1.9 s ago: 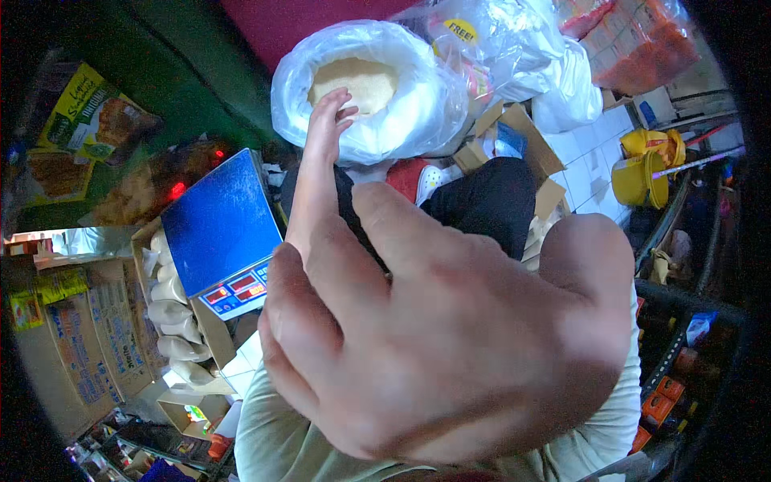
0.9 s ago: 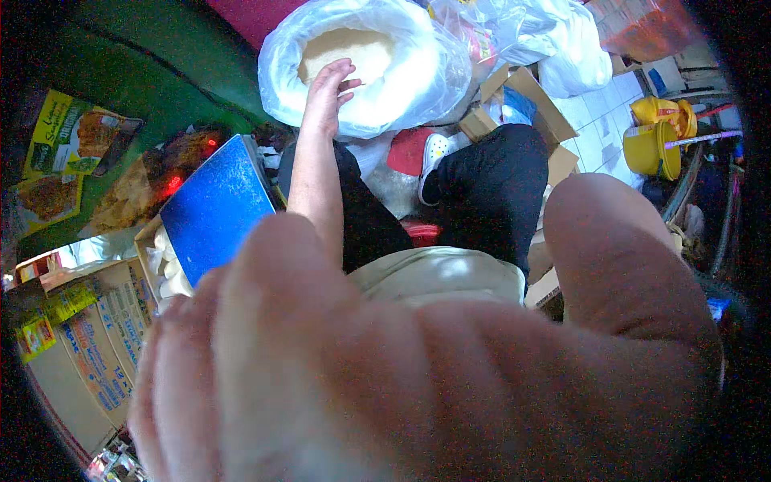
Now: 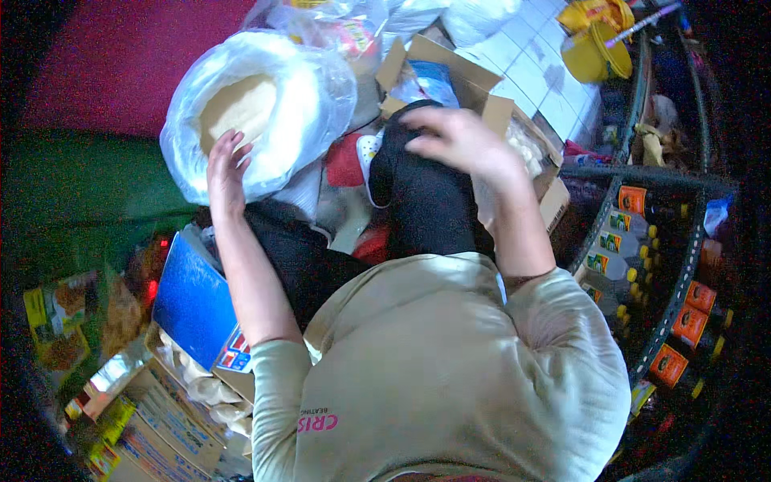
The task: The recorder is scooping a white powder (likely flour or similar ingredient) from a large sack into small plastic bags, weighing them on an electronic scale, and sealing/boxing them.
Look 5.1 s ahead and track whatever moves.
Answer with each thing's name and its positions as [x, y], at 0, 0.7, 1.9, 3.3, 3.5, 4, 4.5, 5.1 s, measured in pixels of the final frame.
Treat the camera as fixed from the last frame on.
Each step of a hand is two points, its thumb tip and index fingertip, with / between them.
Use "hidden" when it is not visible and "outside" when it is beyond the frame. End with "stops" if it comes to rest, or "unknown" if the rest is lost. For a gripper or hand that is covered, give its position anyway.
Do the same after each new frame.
small clear plastic bag: hidden hidden [412, 97] [283, 140] [288, 140] [276, 156] [257, 159] [144, 158]
left hand: [225, 141]/[230, 131] [236, 157]/[235, 152] [235, 169]/[236, 157] [250, 139]/[261, 150] [260, 142]/[265, 153] [277, 146]/[266, 151] [237, 146]/[230, 153] [138, 168]/[132, 159]
right hand: [416, 148]/[409, 124] [404, 97]/[408, 99] [426, 87]/[427, 98] [302, 118]/[316, 132] [304, 123]/[315, 134] [269, 149]/[272, 139] [260, 147]/[271, 138] [214, 95]/[216, 87]

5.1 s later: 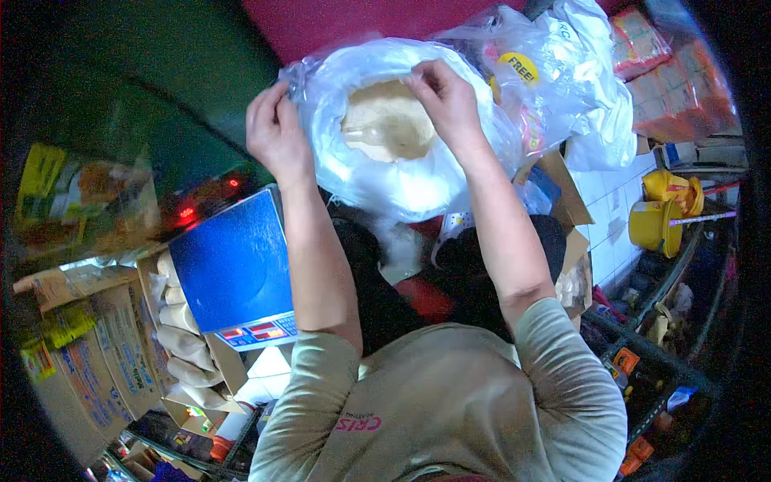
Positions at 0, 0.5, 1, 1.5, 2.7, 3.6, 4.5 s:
small clear plastic bag: [301, 92] [309, 64] [310, 72] [306, 71] [317, 72] [371, 128] [391, 130]
clear cut-bottle scoop with black cap: [379, 131] [388, 135] [415, 141] [402, 111] [401, 129] [406, 108] [412, 98]
left hand: [286, 96]/[286, 80] [293, 73]/[292, 60] [294, 77]/[294, 64] [290, 80]/[285, 68] [300, 79]/[300, 63] [358, 104]/[368, 96] [386, 106]/[390, 78]
right hand: [408, 91]/[411, 84] [350, 138]/[350, 135] [430, 161]/[430, 143] [403, 94]/[402, 91] [409, 136]/[401, 126] [432, 127]/[437, 91] [436, 112]/[435, 84]

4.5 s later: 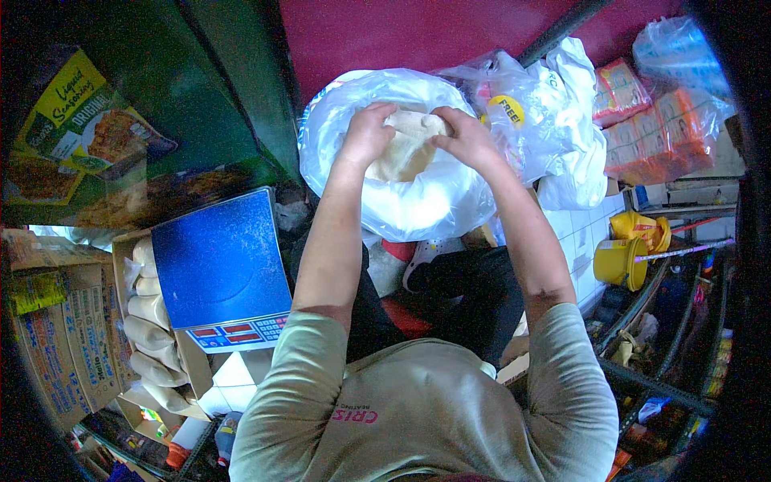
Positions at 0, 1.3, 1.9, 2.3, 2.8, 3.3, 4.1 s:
small clear plastic bag: [388, 152] [407, 140] [388, 132] [361, 125] [362, 128] [378, 128] [386, 130]
clear cut-bottle scoop with black cap: [416, 124] [437, 100] [447, 103] [407, 152] [380, 166] [418, 99] [419, 94]
left hand: [386, 129]/[394, 104] [404, 121]/[408, 101] [381, 116]/[385, 93] [352, 107]/[355, 82] [350, 109]/[360, 90] [372, 110]/[377, 88] [383, 116]/[386, 89]
right hand: [432, 141]/[435, 116] [429, 110]/[427, 96] [457, 112]/[445, 92] [407, 155]/[403, 148] [394, 177]/[376, 155] [435, 114]/[429, 85] [425, 106]/[422, 80]

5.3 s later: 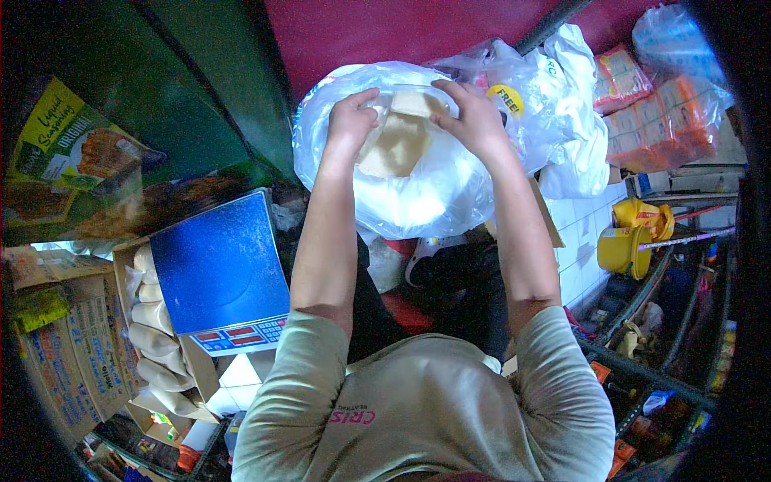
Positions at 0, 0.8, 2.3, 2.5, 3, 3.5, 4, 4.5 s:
small clear plastic bag: [377, 125] [378, 127] [373, 141] [375, 140] [341, 153] [159, 286] [201, 288] [214, 280]
clear cut-bottle scoop with black cap: [424, 105] [428, 95] [474, 201] [465, 203] stops
left hand: [371, 115]/[375, 92] [374, 114]/[375, 91] [364, 95]/[367, 68] [364, 94]/[368, 68] [297, 120]/[316, 76] [144, 269]/[140, 237] [249, 259]/[244, 235] [298, 285]/[279, 262]
right hand: [436, 118]/[438, 85] [433, 108]/[430, 70] [473, 215]/[488, 189] [466, 219]/[481, 192] [463, 218]/[472, 192] [465, 213]/[474, 188] stops

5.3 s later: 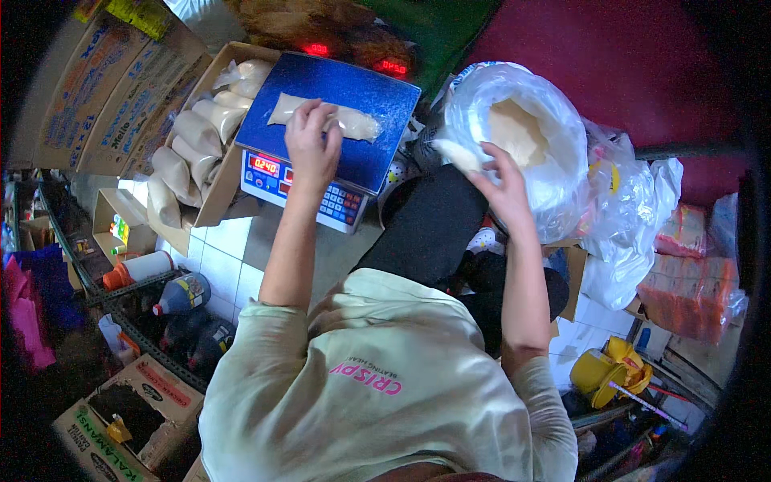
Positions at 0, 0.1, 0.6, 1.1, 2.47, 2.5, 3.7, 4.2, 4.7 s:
small clear plastic bag: [335, 119] [335, 119] [335, 119] [315, 114] [304, 74] [301, 68] [301, 86] [298, 88] [278, 69]
clear cut-bottle scoop with black cap: [463, 157] [441, 150] [411, 134] [412, 134] [373, 43] [371, 37] [511, 150] stops
left hand: [335, 125]/[332, 110] [319, 132]/[316, 117] [337, 154]/[338, 139] [374, 133]/[365, 130] [292, 46]/[292, 49] [284, 41]/[284, 44] [274, 60]/[277, 63] [263, 69]/[265, 73] [251, 60]/[251, 61]
right hand: [473, 176]/[485, 146] [450, 166]/[458, 137] [416, 145]/[422, 122] [410, 141]/[412, 118] [382, 56]/[377, 24] [386, 53]/[383, 19] [343, 120]/[335, 73] [326, 65]/[320, 59] [307, 48]/[300, 47]

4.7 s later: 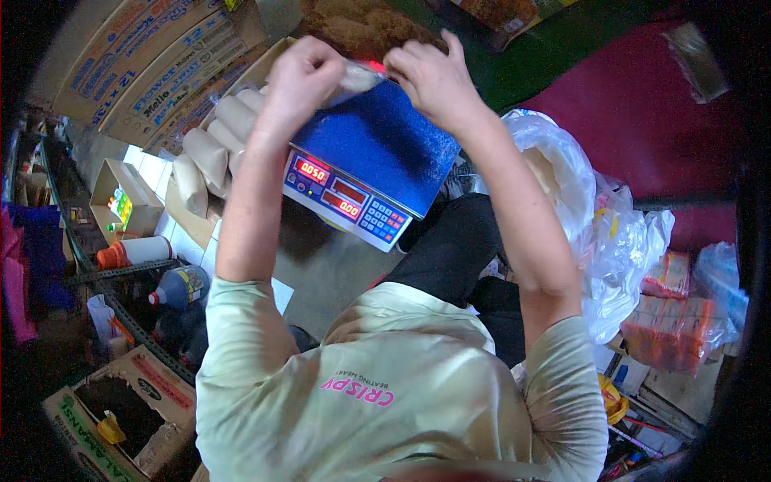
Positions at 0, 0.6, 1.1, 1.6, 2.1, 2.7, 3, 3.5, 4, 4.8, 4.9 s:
small clear plastic bag: [355, 80] [371, 123] [376, 131] [369, 122] [364, 127] [599, 275] [545, 375] [479, 355] hidden hidden hidden
left hand: [341, 64]/[338, 65] [423, 158]/[412, 156] [559, 186]/[557, 185] [462, 155]/[464, 126] [399, 122]/[396, 115] [619, 294]/[618, 290] [563, 376]/[561, 374] [561, 310]/[565, 304] [565, 279]/[567, 273] [565, 198]/[569, 192] [567, 200]/[571, 195]
right hand: [400, 70]/[392, 67] [464, 154]/[464, 136] [599, 199]/[606, 190] [580, 209]/[590, 191] [560, 304]/[570, 292] [597, 321]/[616, 318] [553, 389]/[552, 386] [491, 361]/[483, 361] [488, 349]/[485, 347] [535, 299]/[535, 300] [549, 302]/[551, 301]

